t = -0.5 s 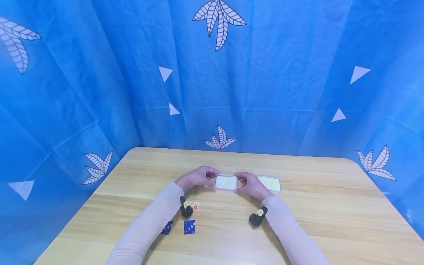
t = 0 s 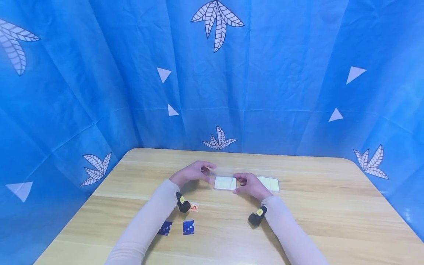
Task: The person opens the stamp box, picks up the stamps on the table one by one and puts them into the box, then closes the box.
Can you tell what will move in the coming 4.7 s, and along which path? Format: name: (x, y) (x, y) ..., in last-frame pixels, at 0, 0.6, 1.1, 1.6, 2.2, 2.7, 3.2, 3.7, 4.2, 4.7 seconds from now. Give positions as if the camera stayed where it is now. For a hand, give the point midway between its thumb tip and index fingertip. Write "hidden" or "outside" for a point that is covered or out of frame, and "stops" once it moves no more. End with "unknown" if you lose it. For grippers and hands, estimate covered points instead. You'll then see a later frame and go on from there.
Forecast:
clear plastic box lid: (221, 176) (221, 169) (222, 167) stops
left hand: (212, 175) (212, 166) (213, 165) (215, 165) (214, 165) (215, 166) (214, 166) (213, 165) (213, 159) (218, 158)

